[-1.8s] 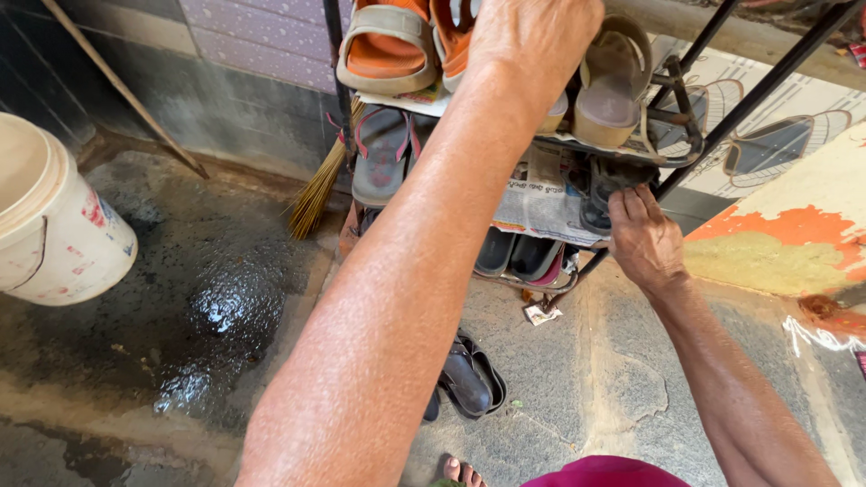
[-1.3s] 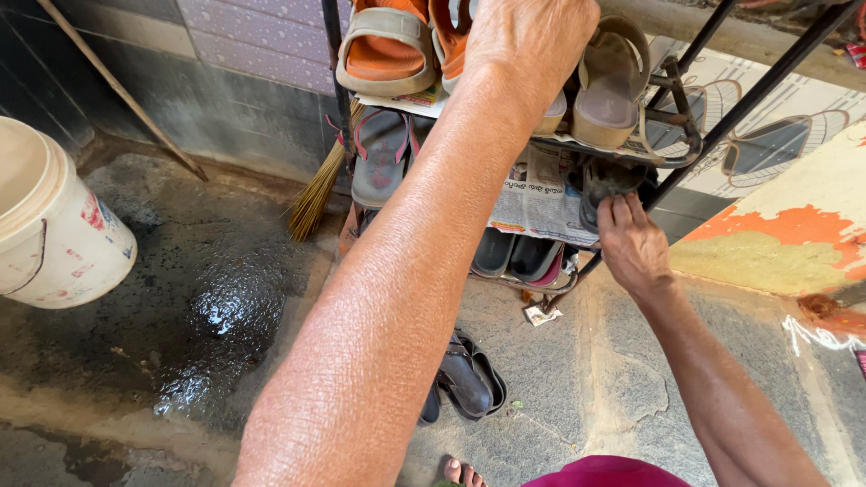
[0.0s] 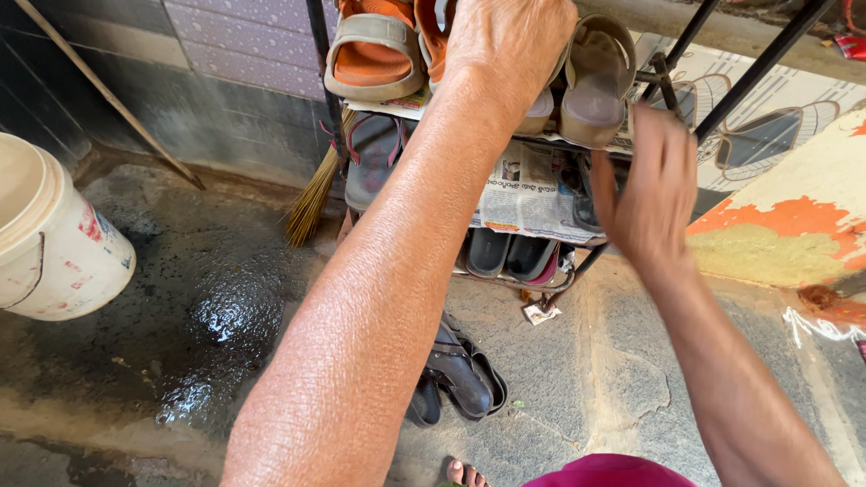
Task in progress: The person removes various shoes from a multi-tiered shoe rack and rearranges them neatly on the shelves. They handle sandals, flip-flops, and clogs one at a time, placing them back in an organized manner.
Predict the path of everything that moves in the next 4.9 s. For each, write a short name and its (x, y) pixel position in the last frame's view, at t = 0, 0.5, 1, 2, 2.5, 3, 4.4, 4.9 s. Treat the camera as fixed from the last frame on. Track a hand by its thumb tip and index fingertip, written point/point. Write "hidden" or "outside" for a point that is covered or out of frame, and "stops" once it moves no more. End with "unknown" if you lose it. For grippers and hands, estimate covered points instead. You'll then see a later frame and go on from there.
beige slide sandal: (595, 81) (605, 77) (638, 225) (540, 185) (538, 188) stops
beige slide sandal: (537, 111) (537, 111) (537, 111) (537, 111) (553, 85) (566, 65) (499, 186) (494, 186)
left hand: (527, 35)/(537, 22) (523, 33)/outside (520, 36)/(531, 30) (518, 73)/(537, 41) (527, 39)/(533, 31) (517, 47)/(529, 31) unknown
right hand: (598, 160)/(627, 123) (581, 103)/(611, 110) (680, 302)/(696, 248) (517, 208)/(557, 192) (489, 130)/(541, 94) (509, 103)/(563, 96) (460, 215)/(506, 190) (455, 216)/(492, 195)

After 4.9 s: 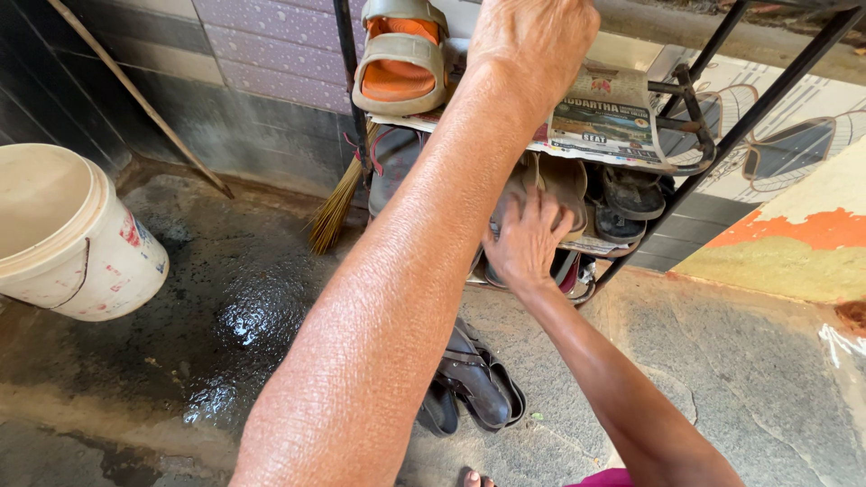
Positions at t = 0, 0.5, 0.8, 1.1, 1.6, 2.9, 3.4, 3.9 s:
grey flip-flop with pink straps: hidden hidden hidden hidden hidden (680, 99) (675, 101) (693, 111)
left hand: (551, 38)/(559, 32) (544, 45)/(562, 27) (539, 47)/(564, 19) (550, 44)/(571, 20) (553, 39)/(575, 21) unknown
right hand: (476, 222)/(513, 201) (428, 222)/(435, 193) (409, 254)/(411, 230) (430, 230)/(433, 211) (461, 235)/(462, 221) (690, 172)/(690, 129) (667, 180)/(667, 143) (399, 256)/(399, 235)

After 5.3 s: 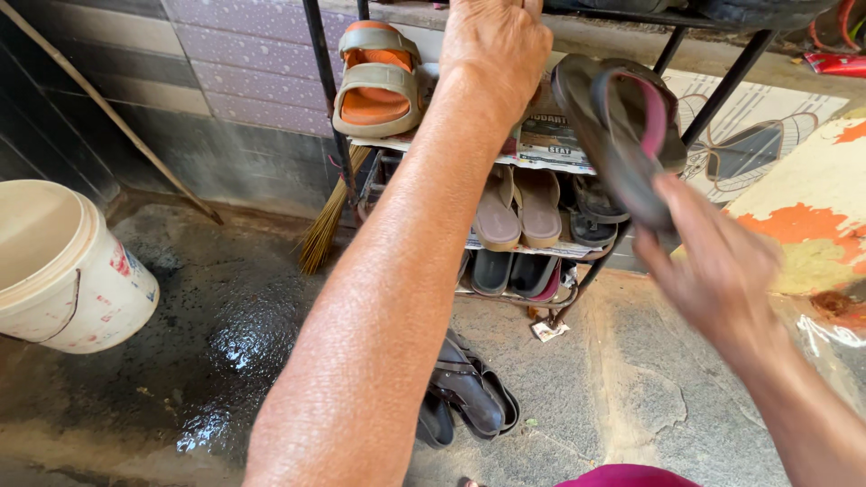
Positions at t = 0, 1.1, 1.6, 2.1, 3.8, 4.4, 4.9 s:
grey flip-flop with pink straps: (620, 138) (578, 103) stops
orange and grey sandal: (377, 81) (377, 81) (377, 81) (377, 81) (377, 81) (363, 72) (355, 171)
newspaper sheet: (547, 138) hidden (536, 148) (535, 143) (512, 148) stops
right hand: (638, 219)/(660, 178) (461, 167)/(468, 135) (472, 185)/(464, 155) (471, 170)/(474, 137) (371, 220)/(376, 190) (345, 144)/(380, 47) (418, 368)/(391, 271)

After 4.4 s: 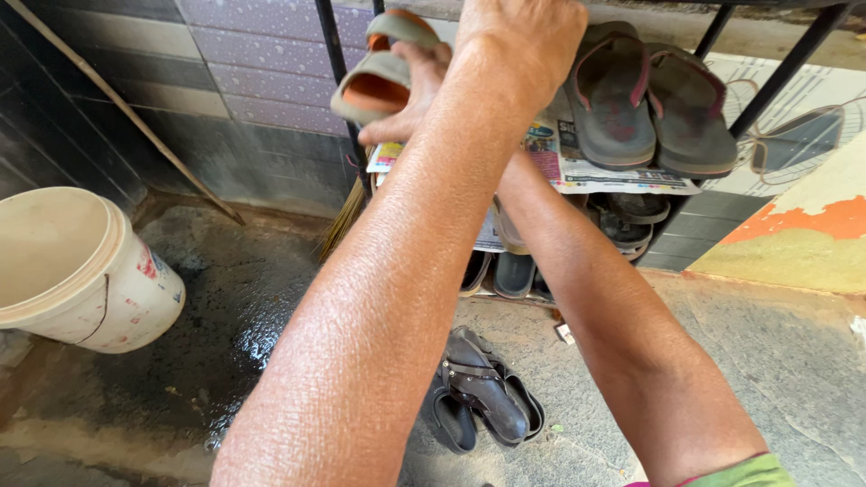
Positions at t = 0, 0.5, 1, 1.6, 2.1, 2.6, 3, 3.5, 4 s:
orange and grey sandal: (383, 70) (374, 178) (477, 263) (386, 193) (408, 203) stops
left hand: (543, 42)/(553, 23) (539, 51)/(551, 35) (539, 49)/(552, 35) (544, 46)/(554, 37) (544, 52)/(554, 32) (536, 57)/(556, 9) (527, 63)/(535, 11) (462, 204)/(474, 168) (505, 461)/(532, 405)
right hand: (366, 144)/(401, 41) (442, 375)/(414, 278) (460, 310)/(477, 226) (441, 220)/(453, 203) (473, 272)/(463, 235) (768, 98)/outside (577, 35)/outside (552, 67)/outside (546, 77)/(591, 19)

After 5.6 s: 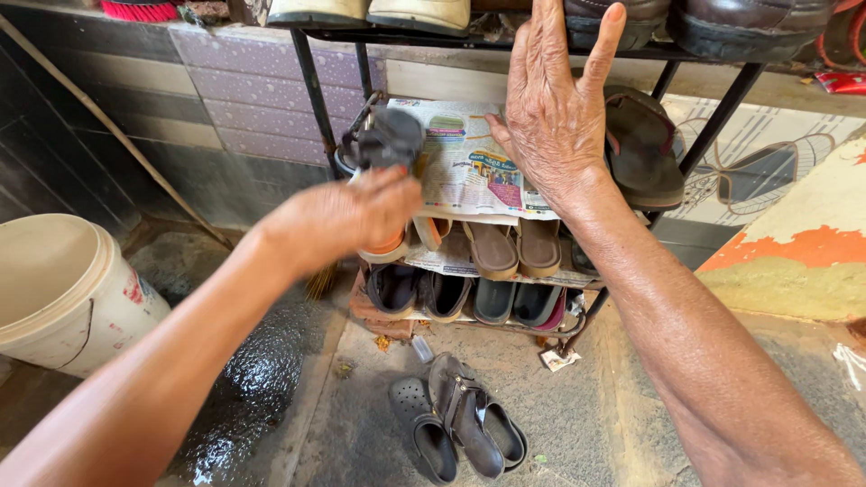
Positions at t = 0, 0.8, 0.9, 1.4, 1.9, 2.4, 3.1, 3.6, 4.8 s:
black strappy sandal: (384, 141) (366, 131) stops
black strappy sandal: (467, 417) (467, 417) (467, 417) (467, 417) (461, 403) (473, 316) (420, 118) (430, 117) (448, 179)
left hand: (366, 216)/(422, 194) (406, 364)/(440, 340) (406, 398)/(441, 376) (495, 484)/(521, 470) (490, 484)/(502, 468) outside/(436, 460) (429, 213)/(471, 190) (407, 174)/(470, 159) unknown
right hand: (494, 116)/(539, 23) (495, 116)/(534, 32) (501, 116)/(537, 38) (500, 114)/(534, 38) (497, 111)/(531, 30) (496, 112)/(535, 27) (514, 106)/(538, 32) (527, 108)/(543, 34) (430, 194)/(456, 156)

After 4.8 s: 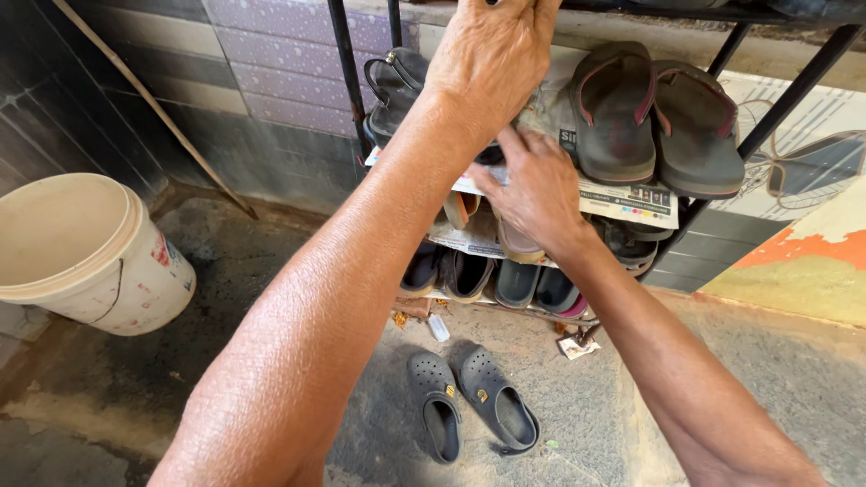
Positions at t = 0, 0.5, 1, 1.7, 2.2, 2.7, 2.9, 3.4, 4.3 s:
black strappy sandal: (490, 152) (421, 37) (401, 69) stops
dark grey clog: (495, 398) (495, 398) (495, 398) (495, 398) (501, 382) (511, 388) (527, 357) (504, 195) (443, 84)
right hand: (469, 168)/(499, 128) (425, 123)/(441, 127) (403, 173)/(416, 149) (505, 459)/(499, 429) (500, 452)/(500, 423) (522, 413)/(513, 400) (598, 397)/(580, 362) (468, 127)/(486, 107) (415, 307)/(416, 288)

